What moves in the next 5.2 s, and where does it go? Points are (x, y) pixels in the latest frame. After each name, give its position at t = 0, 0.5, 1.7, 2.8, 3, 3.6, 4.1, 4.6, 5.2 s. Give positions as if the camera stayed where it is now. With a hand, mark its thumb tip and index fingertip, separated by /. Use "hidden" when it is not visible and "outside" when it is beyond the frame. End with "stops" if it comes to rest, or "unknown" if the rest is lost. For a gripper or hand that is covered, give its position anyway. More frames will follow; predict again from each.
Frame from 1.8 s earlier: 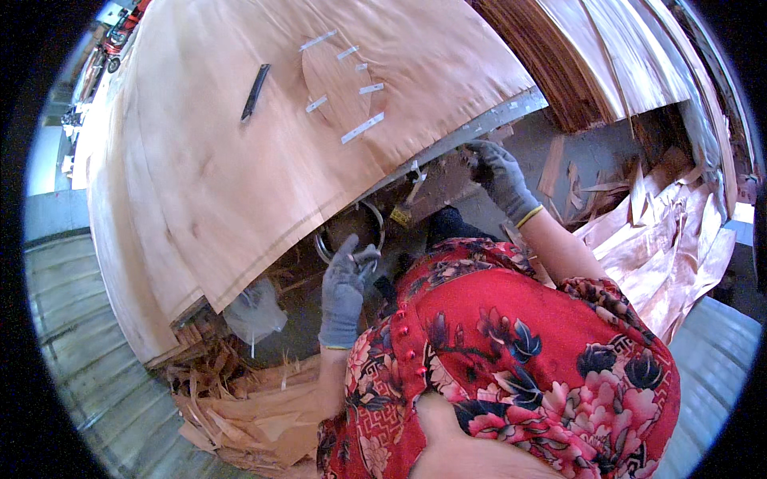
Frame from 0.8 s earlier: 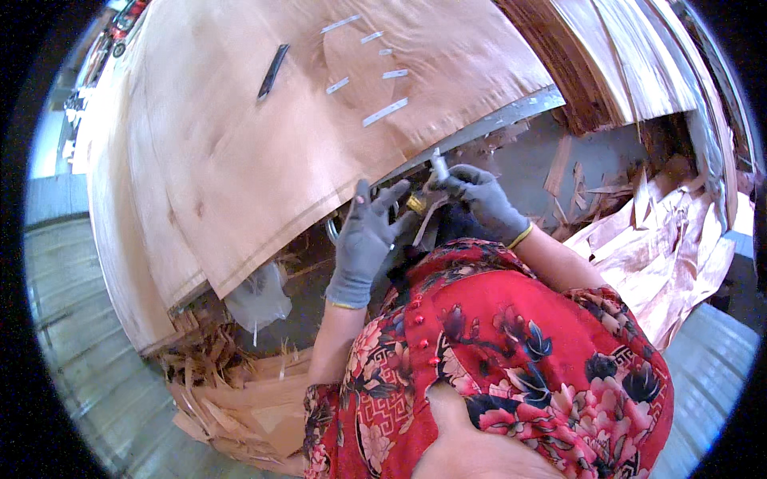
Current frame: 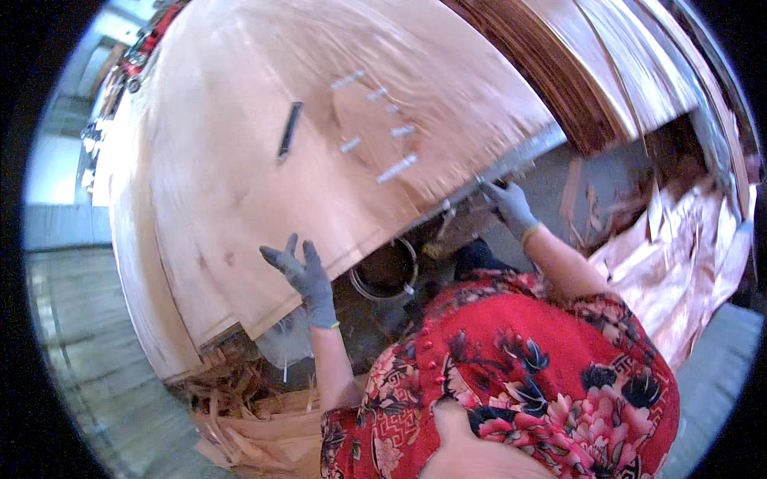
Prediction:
black utility knife: (289, 131) (289, 131) (622, 212) (626, 176) (627, 197) (612, 139) (540, 153) (505, 174) (516, 199)
large veneer sheet with taped oval patch: (336, 120) (336, 120) (336, 120) (336, 120) (336, 120) (336, 120) (244, 157) (273, 82) (359, 45)
long thin bamboo stick: hidden outside outside (604, 68) (604, 86) outside (356, 46) (367, 78) (495, 207)
white tape strip: (483, 183) hidden (475, 196) (475, 196) (475, 196) (475, 196) hidden hidden hidden
left hand: (310, 240)/(268, 246) (314, 235)/(284, 236) (310, 311)/(293, 327) (464, 316)/(429, 337) (445, 336)/(419, 347) (344, 314)/(337, 323) (259, 300)/(254, 302) (297, 199)/(272, 190) (515, 111)/(505, 95)
right hand: (484, 184)/(489, 185) (366, 143)/(347, 135) (613, 214)/(612, 212) (621, 181)/(619, 182) (619, 201)/(614, 200) (599, 147)/(598, 147) (536, 172)/(529, 168) (505, 193)/(500, 189) (508, 219)/(502, 206)

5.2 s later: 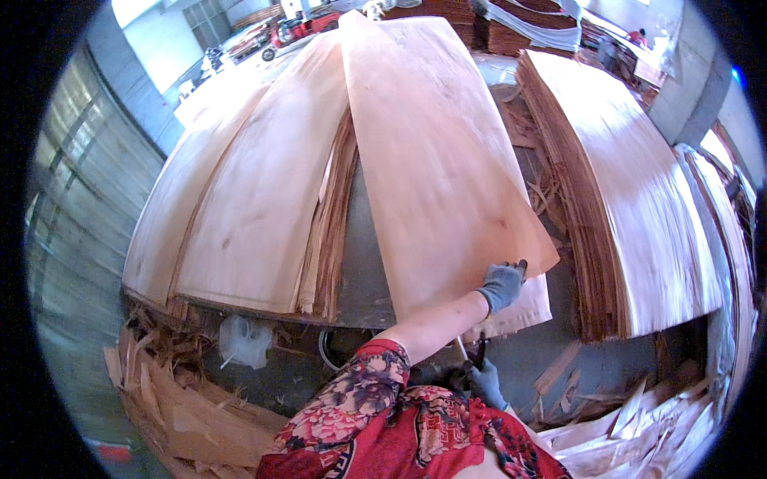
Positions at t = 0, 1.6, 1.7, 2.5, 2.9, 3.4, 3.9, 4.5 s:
black utility knife: (481, 351) (717, 277) (719, 275) (717, 288) (715, 299) (721, 295) (724, 289) (722, 296)
large veneer sheet with taped oval patch: (431, 168) (661, 183) (663, 183) (692, 198) (688, 210) (676, 212) (660, 226) (657, 264)
long thin bamboo stick: (461, 350) (712, 311) (714, 308) hidden hidden hidden hidden hidden
left hand: (520, 279)/(519, 263) (565, 265)/(568, 265) (566, 260)/(568, 261) (644, 255)/(638, 252) (665, 288)/(656, 288) (647, 311)/(640, 310) (644, 321)/(641, 322) (642, 325)/(640, 329)
right hand: (467, 363)/(469, 352) (714, 283)/(714, 287) (715, 282)/(715, 286) (713, 290)/(711, 288) (713, 304)/(714, 299) (719, 300)/(721, 291) (722, 294)/(723, 287) (718, 299)/(720, 294)

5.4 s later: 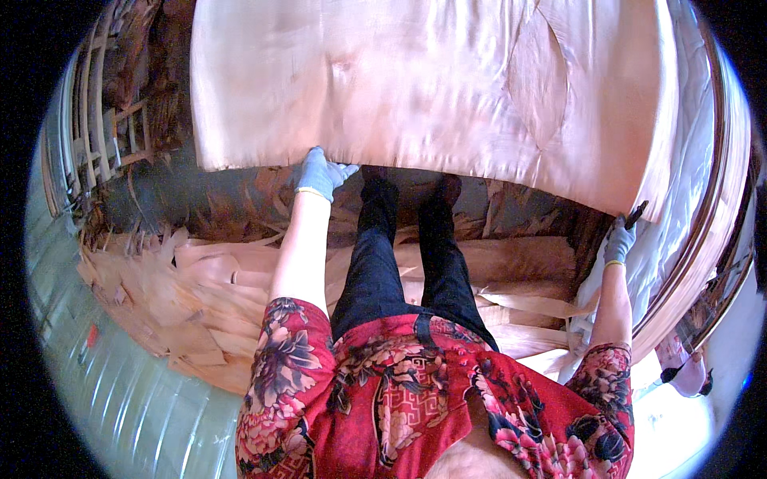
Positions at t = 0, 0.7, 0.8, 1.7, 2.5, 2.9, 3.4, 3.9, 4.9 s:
black utility knife: (636, 214) (644, 362) (642, 361) (661, 399) (589, 252) (542, 199) (304, 45) (64, 159) (49, 215)
large veneer sheet with taped oval patch: (431, 60) outside outside hidden hidden hidden hidden hidden hidden
long thin bamboo stick: hidden (666, 287) (663, 287) (739, 248) (651, 116) (603, 36) hidden hidden (53, 224)
left hand: (318, 147)/(336, 146) (322, 138)/(340, 134) (316, 145)/(334, 144) (310, 187)/(315, 183) (283, 188)/(286, 191) (229, 183)/(234, 181) (201, 291)/(203, 285) (148, 257)/(145, 249) (79, 281)/(84, 286)
right hand: (617, 216)/(624, 210) (642, 351)/(654, 354) (639, 352)/(653, 355) (659, 399)/(662, 397) (586, 256)/(574, 257) (523, 209)/(517, 213) (285, 67)/(290, 85) (71, 175)/(75, 172) (54, 225)/(56, 221)

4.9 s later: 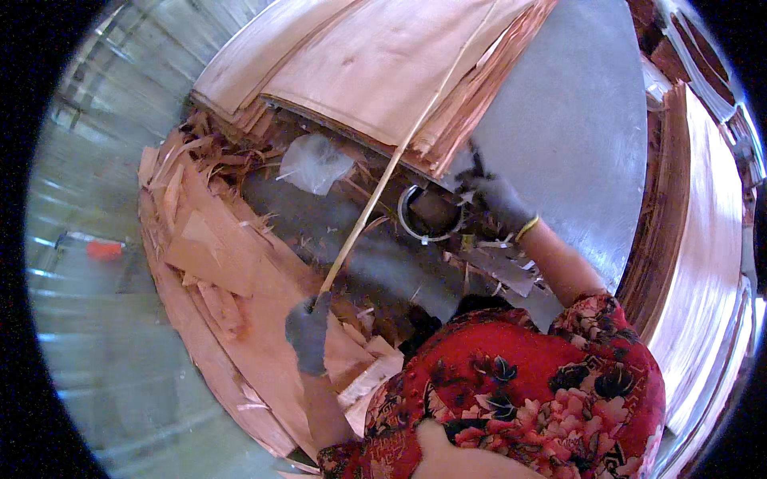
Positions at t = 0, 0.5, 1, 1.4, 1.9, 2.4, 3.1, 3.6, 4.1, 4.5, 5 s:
black utility knife: (477, 160) (463, 126) (447, 116) (431, 109) (406, 74) (327, 44) (364, 21) (468, 32) (578, 72) (600, 168) (646, 242)
long thin bamboo stick: (401, 150) (377, 102) (411, 73) (416, 57) (424, 67) (361, 177) (380, 166) hidden hidden hidden hidden
large veneer sheet with knot hole: (383, 60) (383, 60) (390, 40) (371, 23) (349, 17) (341, 21) (290, 25) (283, 8) (378, 13) (460, 36) (484, 52)
left hand: (330, 297)/(324, 312) (294, 213)/(292, 227) (329, 150)/(331, 164) (316, 140)/(318, 141) (321, 160)/(322, 159) (323, 142)/(325, 154) (303, 66)/(305, 91) outside/(257, 13) (277, 97)/(297, 89) (295, 143)/(305, 147) (349, 167)/(359, 171)
right hand: (465, 188)/(457, 183) (447, 135)/(444, 140) (437, 122)/(448, 134) (426, 115)/(442, 124) (407, 79)/(416, 83) (322, 54)/(328, 61) (350, 26)/(368, 26) outside (566, 82)/(568, 87) (595, 180)/(595, 182) (643, 256)/(644, 262)

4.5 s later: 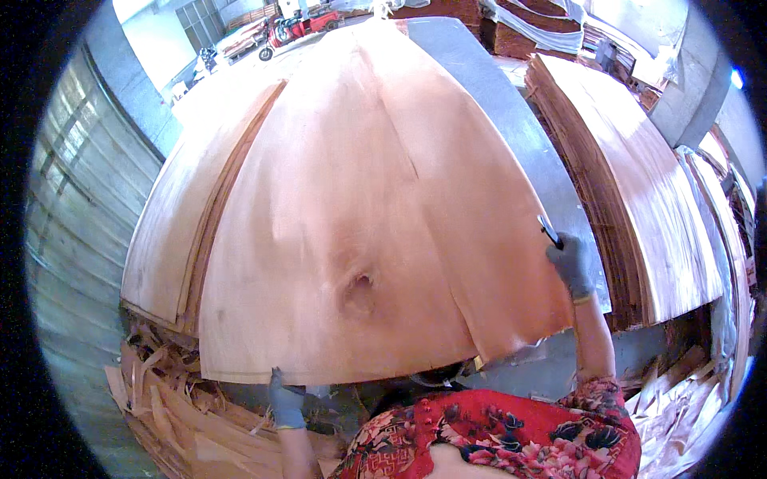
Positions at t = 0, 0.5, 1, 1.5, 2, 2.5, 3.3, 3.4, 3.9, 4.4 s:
black utility knife: (550, 232) (617, 259) (593, 229) (606, 247) (597, 322) (655, 290) (680, 308) (682, 305) (652, 245) (639, 226)
long thin bamboo stick: hidden hidden (614, 298) (614, 298) (606, 303) (654, 276) (681, 234) (675, 233) (649, 200) (649, 200)
large veneer sheet with knot hole: (372, 192) (413, 207) (450, 202) (448, 202) (463, 175) (454, 167) (475, 183) (475, 182) (461, 159) (457, 184)
left hand: (271, 365)/(281, 361) (338, 366)/(346, 360) (385, 326)/(389, 338) (484, 295)/(468, 273) (485, 287)/(467, 266) (457, 294)/(441, 273) (470, 294)/(455, 300) (478, 295)/(466, 301) (494, 317)/(478, 319) (517, 324)/(498, 335)
right hand: (553, 247)/(552, 246) (620, 271)/(623, 274) (599, 237)/(602, 238) (600, 255)/(606, 256) (599, 331)/(601, 325) (645, 304)/(639, 303) (680, 311)/(681, 314) (681, 307)/(683, 310) (653, 247)/(653, 253) (636, 229)/(636, 233)

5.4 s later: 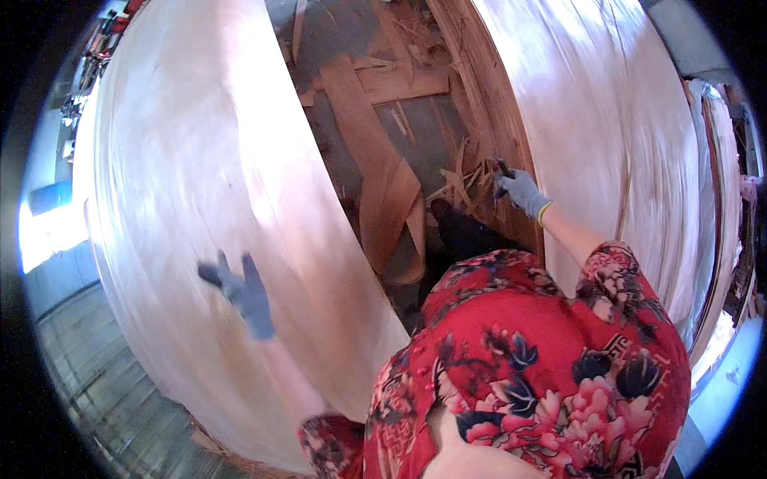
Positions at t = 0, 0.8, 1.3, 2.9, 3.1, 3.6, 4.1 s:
black utility knife: (503, 170) (470, 162) (464, 165) (302, 339) (270, 416) (378, 411) (264, 394)
rectangular veneer offcut: (398, 84) (398, 84) (414, 139) (325, 358) (303, 394) (349, 411) (362, 399)
left hand: (245, 255)/(206, 255) (328, 174)/(307, 162) (327, 179)/(306, 169) (349, 392)/(341, 394) (329, 422)/(323, 422) (403, 457)/(397, 447) (411, 446)/(411, 444)
right hand: (494, 174)/(494, 179) (463, 149)/(463, 153) (456, 157)/(458, 161) (304, 346)/(291, 340) (276, 415)/(270, 419) (378, 411)/(370, 407) (273, 393)/(261, 393)

